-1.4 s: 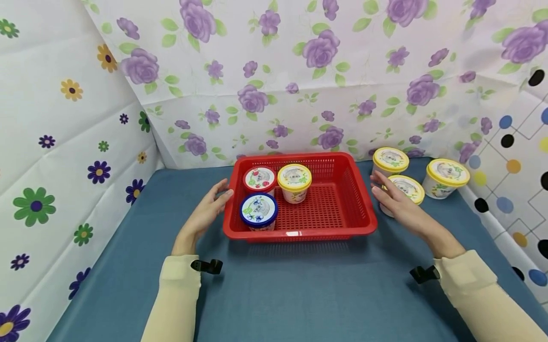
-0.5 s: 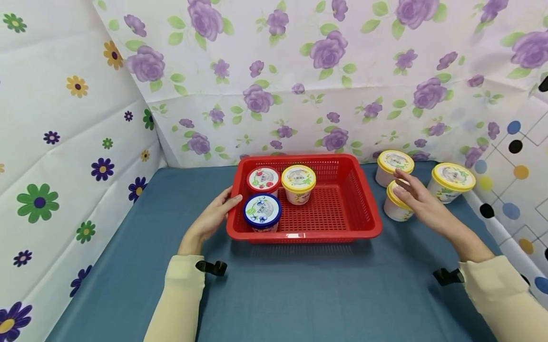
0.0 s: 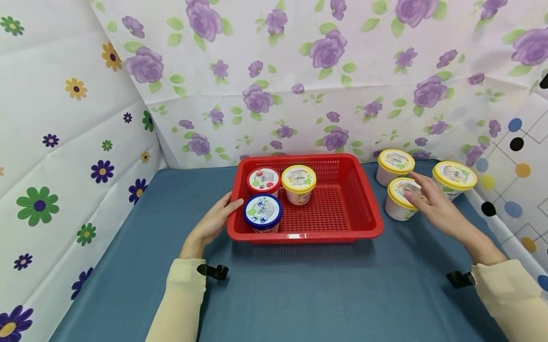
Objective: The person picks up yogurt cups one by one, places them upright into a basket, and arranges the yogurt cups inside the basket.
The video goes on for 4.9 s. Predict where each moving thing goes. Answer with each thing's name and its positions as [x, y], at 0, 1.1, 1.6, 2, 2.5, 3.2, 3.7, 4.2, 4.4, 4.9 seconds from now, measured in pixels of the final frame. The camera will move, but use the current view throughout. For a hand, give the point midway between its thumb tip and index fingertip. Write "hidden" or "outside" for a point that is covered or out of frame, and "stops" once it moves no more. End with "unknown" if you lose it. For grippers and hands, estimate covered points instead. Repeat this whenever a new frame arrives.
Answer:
right hand: [400, 182] [397, 194] stops

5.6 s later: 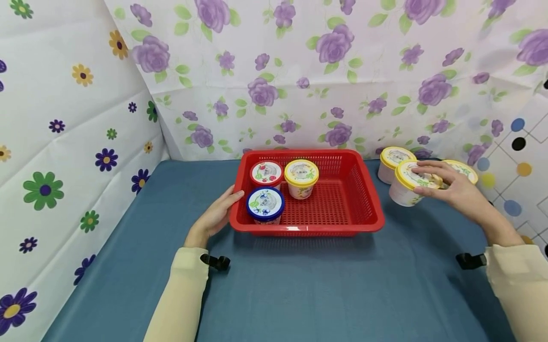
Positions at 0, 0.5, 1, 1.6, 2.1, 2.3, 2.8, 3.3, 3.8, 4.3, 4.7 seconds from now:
yogurt cup with yellow lid: [413, 182] [413, 173] [407, 161] [383, 158] [364, 160] [360, 162] [348, 167] [336, 178] [326, 186] [322, 192] [319, 194]
right hand: [408, 177] [409, 168] [403, 158] [378, 154] [359, 157] [355, 159] [342, 164] [331, 173] [320, 181] [315, 189] [311, 191]

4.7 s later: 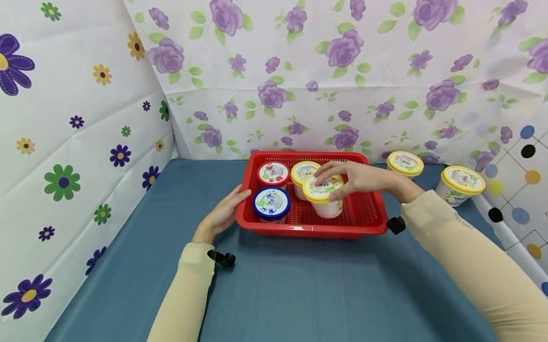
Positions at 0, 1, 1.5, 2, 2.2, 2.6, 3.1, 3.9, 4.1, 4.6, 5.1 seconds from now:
yogurt cup with yellow lid: [325, 195] [314, 203] [311, 206] [314, 207] [317, 207] [313, 207] [318, 208] [309, 207] stops
right hand: [317, 191] [306, 201] [304, 208] [309, 210] [311, 210] [309, 210] [312, 210] [306, 211] [305, 211] [305, 210] [309, 206]

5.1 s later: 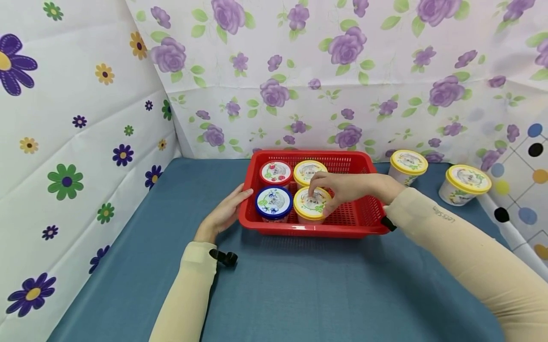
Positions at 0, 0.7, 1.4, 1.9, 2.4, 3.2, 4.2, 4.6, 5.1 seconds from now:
right hand: [311, 205] [320, 187] [347, 165] [358, 164] [378, 156] [393, 157] [399, 157] stops

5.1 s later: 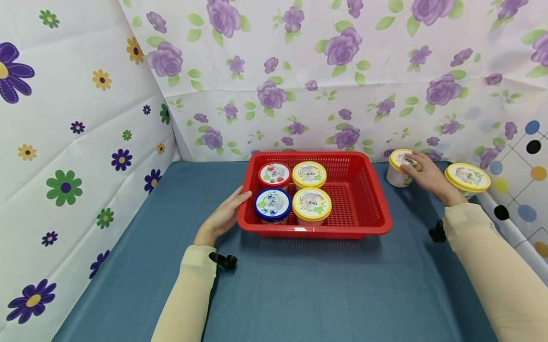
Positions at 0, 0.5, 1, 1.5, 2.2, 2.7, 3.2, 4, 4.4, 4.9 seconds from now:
yogurt cup with yellow lid: [402, 167] [402, 167] [402, 167] hidden hidden hidden hidden [401, 162] [398, 157] [398, 152]

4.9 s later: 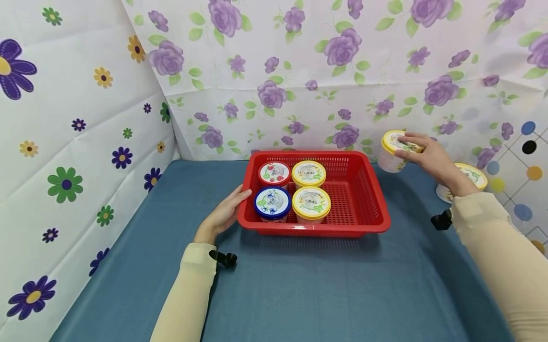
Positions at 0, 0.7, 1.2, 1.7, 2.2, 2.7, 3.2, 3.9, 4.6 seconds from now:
yogurt cup with yellow lid: [396, 151] [395, 148] [391, 144] [385, 143] [374, 148] [363, 153] [353, 157] [345, 164] [342, 169]
right hand: [390, 145] [389, 142] [387, 138] [381, 138] [373, 141] [360, 146] [351, 150] [340, 156] [334, 160]

